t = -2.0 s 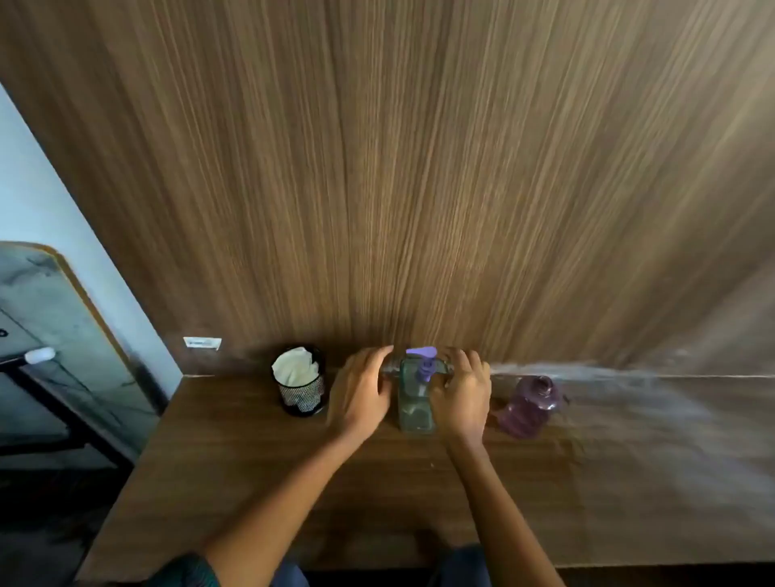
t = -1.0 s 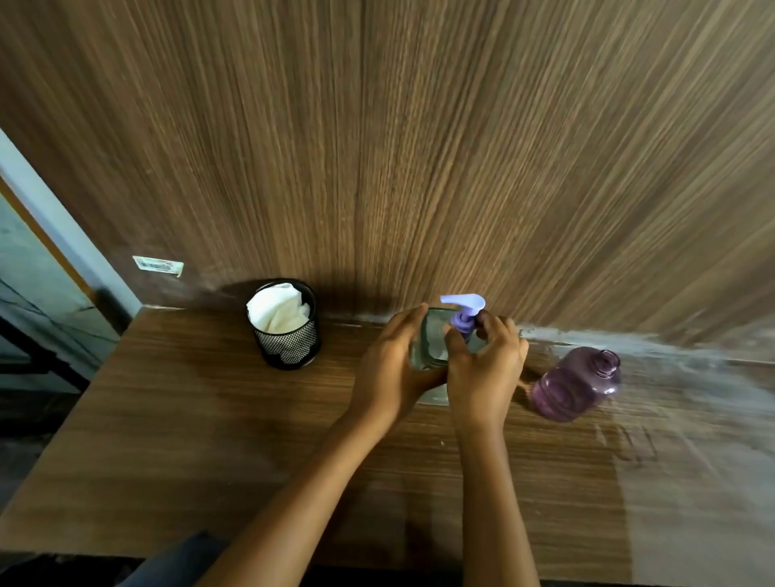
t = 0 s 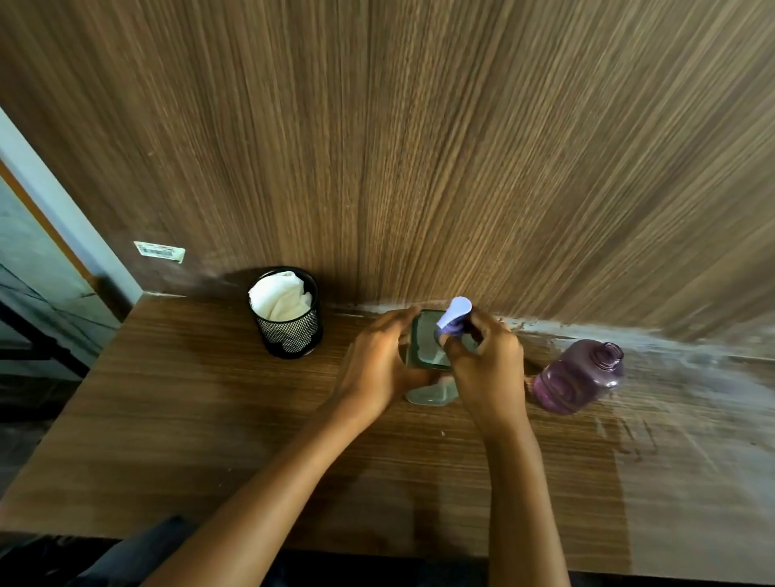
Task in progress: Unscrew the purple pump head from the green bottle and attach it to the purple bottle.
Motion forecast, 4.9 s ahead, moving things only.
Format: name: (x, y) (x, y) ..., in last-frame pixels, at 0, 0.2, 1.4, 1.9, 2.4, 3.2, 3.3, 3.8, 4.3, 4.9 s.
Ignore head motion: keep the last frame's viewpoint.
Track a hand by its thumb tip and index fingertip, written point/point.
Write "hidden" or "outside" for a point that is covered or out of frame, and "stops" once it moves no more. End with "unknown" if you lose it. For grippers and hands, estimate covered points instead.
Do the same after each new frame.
right hand: (446, 338)/(442, 315) (443, 345)/(471, 272) (445, 331)/(512, 270) (447, 332)/(502, 271) (440, 329)/(491, 275) (447, 336)/(480, 272) (453, 339)/(483, 269) (442, 331)/(505, 270) (440, 329)/(507, 269) (433, 334)/(482, 277)

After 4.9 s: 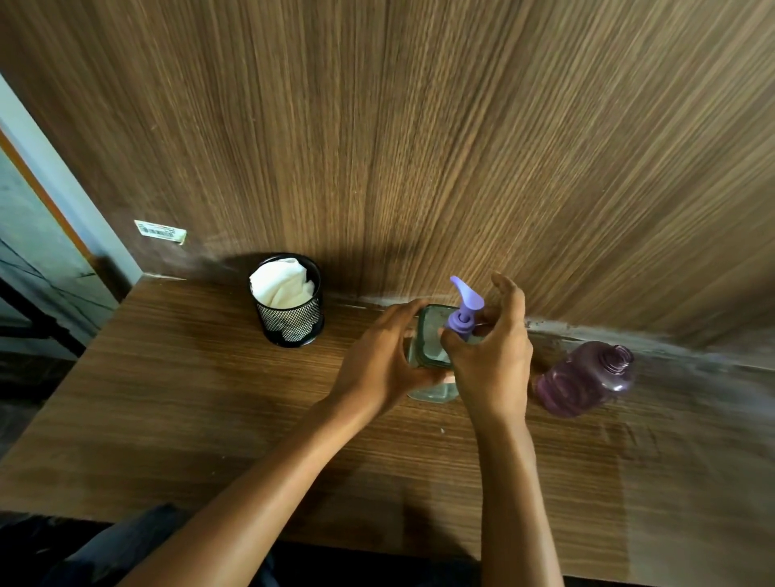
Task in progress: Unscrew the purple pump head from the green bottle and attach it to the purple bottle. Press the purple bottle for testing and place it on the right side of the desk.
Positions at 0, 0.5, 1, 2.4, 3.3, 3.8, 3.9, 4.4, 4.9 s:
purple pump head: (464, 313) (489, 291) (619, 281) outside (764, 351) (598, 386) (584, 393) (575, 402) (569, 398)
green square bottle: (435, 351) (446, 353) (449, 345) (446, 354) stops
purple round bottle: (584, 378) (584, 378) (584, 378) (603, 377) (562, 439) (559, 442) (557, 443) (560, 448) (551, 446)
left hand: (459, 375)/(429, 300) (459, 376)/(435, 296) (451, 368)/(432, 300) (614, 411)/(573, 347) (575, 477)/(537, 398) (572, 479)/(538, 404) (569, 474)/(539, 408) (561, 468)/(544, 414) (547, 457)/(522, 398)
right hand: (438, 328)/(491, 271) (476, 308)/(491, 268) (589, 295)/(614, 271) (774, 359)/outside (738, 356)/(771, 329) (584, 410)/(593, 374) (573, 419)/(578, 385) (566, 426)/(571, 412) (541, 414)/(570, 389)

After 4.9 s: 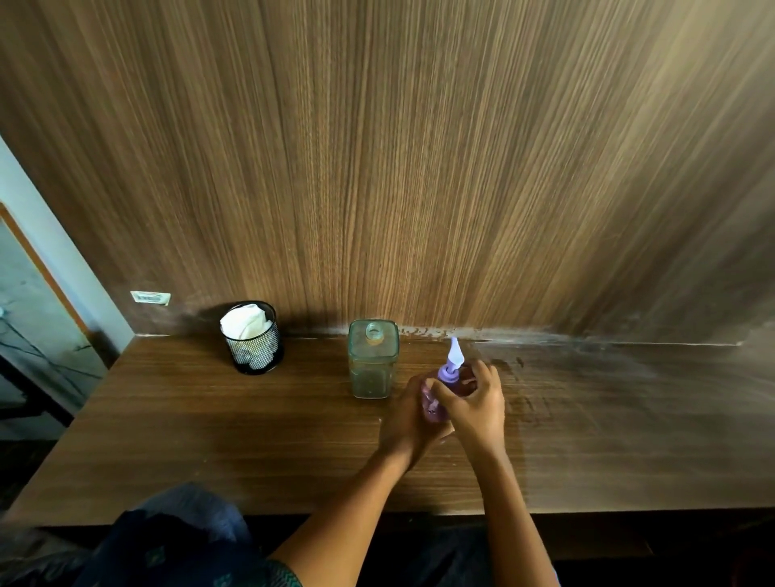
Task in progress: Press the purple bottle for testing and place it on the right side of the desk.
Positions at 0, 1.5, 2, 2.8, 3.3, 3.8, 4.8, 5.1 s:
left hand: (450, 419)/(431, 381) (464, 420)/(444, 383) (462, 416)/(446, 382) (461, 423)/(438, 385) (463, 421)/(440, 383) (462, 424)/(440, 392) (447, 408)/(443, 401) (444, 402)/(443, 387)
right hand: (432, 382)/(453, 363) (432, 392)/(460, 345) (428, 381)/(454, 364) (436, 389)/(446, 360) (430, 381)/(451, 358) (435, 380)/(452, 370) (441, 375)/(444, 372) (442, 375)/(451, 366)

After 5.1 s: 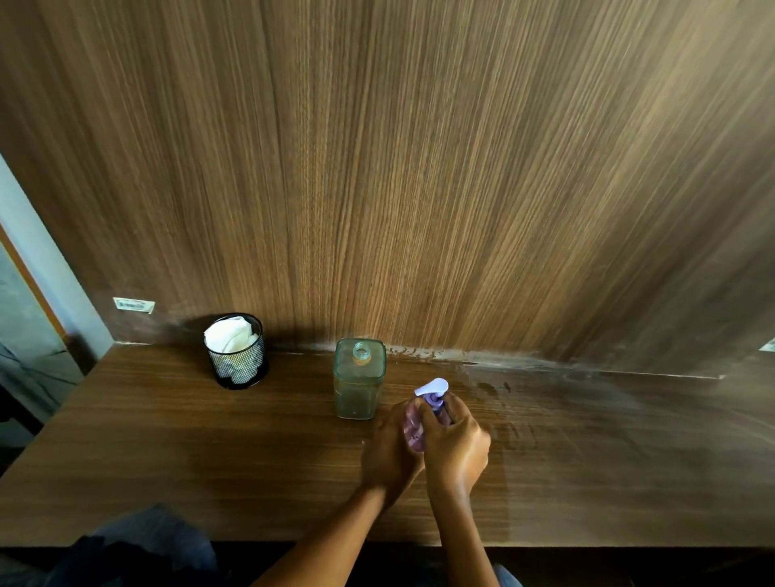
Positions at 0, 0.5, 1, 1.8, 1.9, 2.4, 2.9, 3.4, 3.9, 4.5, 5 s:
purple pump head: (434, 393) (448, 383) (474, 396) (468, 404) stops
purple round bottle: (417, 427) (425, 421) (449, 435) (448, 437) (444, 440) (446, 437) (446, 433) (446, 430) stops
left hand: (428, 427)/(428, 411) (437, 421)/(438, 404) (475, 442)/(461, 428) (398, 537)/(389, 488) (315, 555)/(321, 506) (293, 481)/(308, 466) (299, 482)/(313, 468) (299, 480)/(313, 469) (306, 485)/(321, 473) (300, 485)/(315, 472) (298, 483)/(313, 469)
right hand: (427, 400)/(437, 390) (438, 389)/(449, 384) (464, 397)/(475, 396) (451, 436)/(483, 382) (448, 436)/(482, 382) (437, 435)/(485, 383) stops

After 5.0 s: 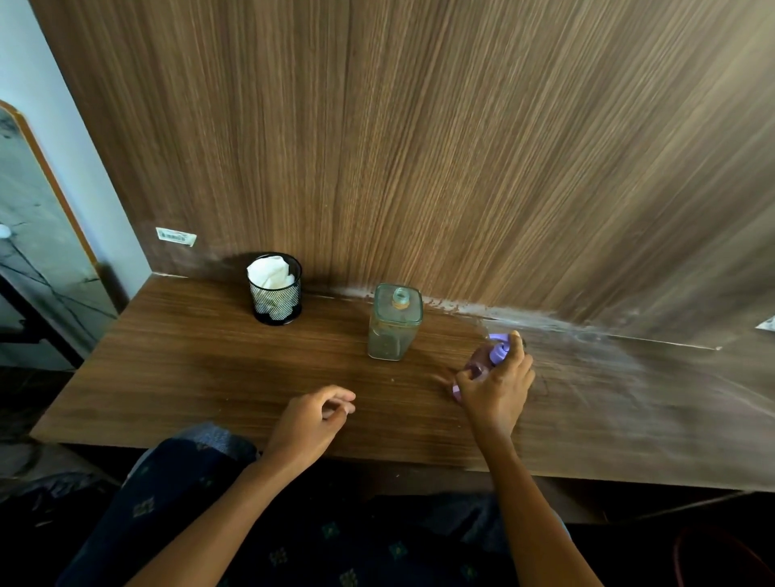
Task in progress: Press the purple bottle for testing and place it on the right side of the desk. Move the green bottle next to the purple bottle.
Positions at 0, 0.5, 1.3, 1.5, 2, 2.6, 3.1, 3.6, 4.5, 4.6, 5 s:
purple pump head: (499, 349) (499, 347) (500, 347) (498, 348) (504, 349) (507, 350) (530, 313) (517, 290) stops
purple round bottle: (478, 369) (478, 367) (479, 366) (476, 368) (481, 370) (488, 376) (508, 339) (499, 317) stops
left hand: (344, 406)/(357, 396) (345, 405)/(358, 396) (347, 407)/(357, 396) (344, 407)/(355, 397) (345, 405)/(359, 394) (350, 407)/(364, 398) (346, 398)/(360, 390) (346, 379)/(361, 371) (349, 380)/(364, 369) (354, 379)/(367, 371) (349, 372)/(359, 365)
right hand: (464, 373)/(512, 334) (465, 374)/(512, 330) (466, 374)/(515, 332) (463, 374)/(513, 331) (468, 373)/(527, 328) (456, 382)/(507, 369) (486, 343)/(515, 341) (475, 317)/(508, 317) (491, 314)/(539, 312) (486, 313)/(520, 309) (358, 314)/(416, 283)

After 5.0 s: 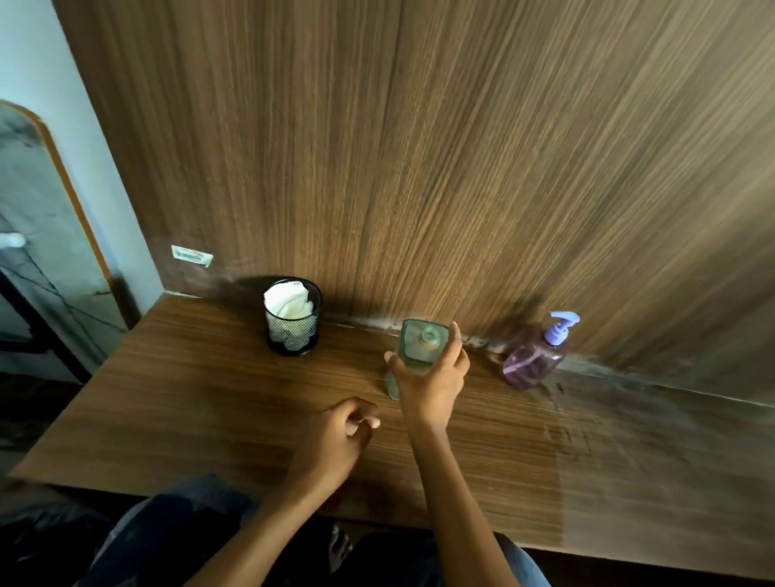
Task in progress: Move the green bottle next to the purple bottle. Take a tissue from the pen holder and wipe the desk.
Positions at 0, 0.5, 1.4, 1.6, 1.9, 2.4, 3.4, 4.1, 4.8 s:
green square bottle: (418, 352) (472, 335) (557, 397) (557, 396) (572, 410) stops
left hand: (371, 422)/(384, 417) (362, 423)/(380, 415) (374, 430)/(393, 422) (375, 429)/(392, 421) (357, 411)/(372, 401) (243, 394)/(260, 377) (261, 311)/(267, 295) (249, 314)/(258, 300) (278, 293)/(282, 284)
right hand: (384, 355)/(450, 323) (453, 331)/(519, 308) (551, 390)/(617, 376) (552, 385)/(620, 379) (523, 347)/(528, 341) (307, 292)/(296, 290) (313, 305)/(320, 301) (314, 296)/(319, 292) (299, 280)/(294, 279)

